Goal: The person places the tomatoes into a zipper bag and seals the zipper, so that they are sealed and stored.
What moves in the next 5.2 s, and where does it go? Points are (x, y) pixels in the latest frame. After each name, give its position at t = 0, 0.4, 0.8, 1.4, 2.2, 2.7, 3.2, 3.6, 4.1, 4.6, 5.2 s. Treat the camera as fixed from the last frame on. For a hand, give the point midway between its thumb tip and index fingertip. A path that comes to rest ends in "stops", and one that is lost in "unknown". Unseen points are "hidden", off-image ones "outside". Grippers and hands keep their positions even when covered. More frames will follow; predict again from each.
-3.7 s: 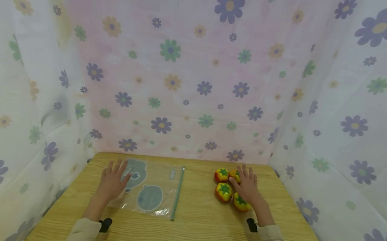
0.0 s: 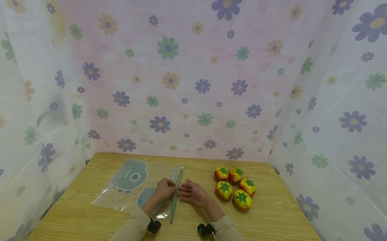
clear zipper bag with green seal: (141, 188) (142, 188) (142, 189) (144, 190) (145, 191) (144, 192) (144, 192) (144, 192) (145, 193) (147, 196) (150, 197)
left hand: (178, 189) (179, 188) (180, 187) (181, 187) (178, 178) (177, 177) (175, 176) (174, 178) (171, 177) (170, 177) (165, 176)
right hand: (186, 184) (182, 187) (182, 186) (181, 186) (179, 183) (178, 183) (178, 184) (178, 185) (180, 186) (183, 187) (186, 188)

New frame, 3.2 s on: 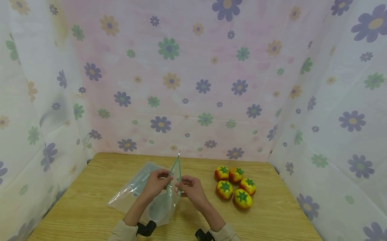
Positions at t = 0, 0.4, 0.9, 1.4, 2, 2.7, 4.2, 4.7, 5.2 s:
clear zipper bag with green seal: (145, 191) (146, 191) (146, 192) (149, 195) (151, 196) stops
left hand: (176, 176) (174, 177) (172, 176) (171, 177) (166, 176) (156, 175) (149, 178) (152, 181) (160, 181)
right hand: (179, 183) (179, 184) (181, 185) (184, 186) (187, 187) (193, 186) (193, 188) (192, 188) (190, 185)

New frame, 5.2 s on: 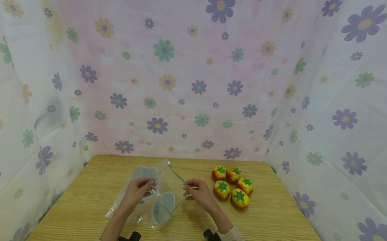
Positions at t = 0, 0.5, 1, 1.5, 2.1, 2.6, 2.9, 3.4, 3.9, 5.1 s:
red-yellow tomato: (221, 190) (221, 190) (221, 190) (221, 190) (221, 190) (221, 190) (221, 190) (219, 190) (215, 189) (211, 188)
left hand: (157, 182) (162, 182) (166, 181) (171, 181) (175, 181) stops
right hand: (187, 186) (186, 186) (185, 187) (187, 187) (199, 182) (216, 178) (220, 178) (222, 180) (219, 185) (214, 188)

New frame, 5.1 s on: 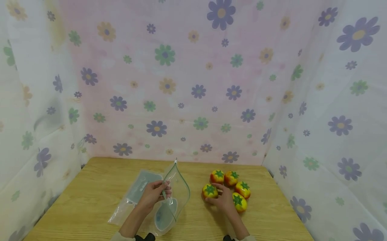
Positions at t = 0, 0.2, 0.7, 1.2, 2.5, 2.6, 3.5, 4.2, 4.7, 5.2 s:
red-yellow tomato: (210, 192) (210, 192) (209, 195) (203, 200) (188, 183) (186, 182) (179, 187) stops
right hand: (212, 192) (212, 193) (212, 194) (206, 199) (196, 181) (194, 181) (184, 185) stops

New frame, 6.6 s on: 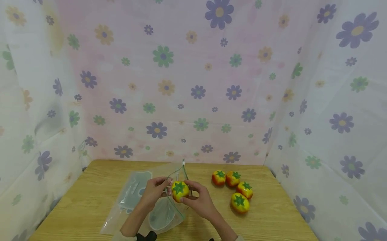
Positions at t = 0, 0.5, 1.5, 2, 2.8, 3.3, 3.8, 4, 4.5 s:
red-yellow tomato: (180, 191) (175, 197) (167, 207) stops
red-yellow tomato: (240, 204) (240, 204) (240, 204) (240, 204) (238, 203) (237, 203) (233, 201) (231, 200) (226, 199)
right hand: (185, 190) (184, 191) (199, 183) (206, 187) (225, 190) (241, 192) (237, 199) (235, 199) (230, 199)

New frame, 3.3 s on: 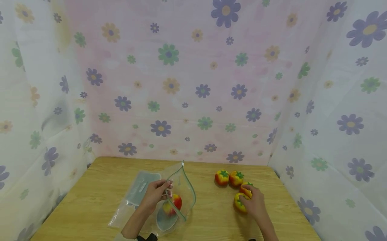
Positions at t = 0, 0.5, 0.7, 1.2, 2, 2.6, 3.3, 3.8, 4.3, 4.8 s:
red-yellow tomato: (241, 203) (236, 200) (234, 200) (230, 199) (218, 202) (210, 196) (197, 195) (187, 200) stops
right hand: (245, 192) (241, 199) (238, 199) (233, 198) (220, 202) (214, 196) (200, 195) (192, 198) stops

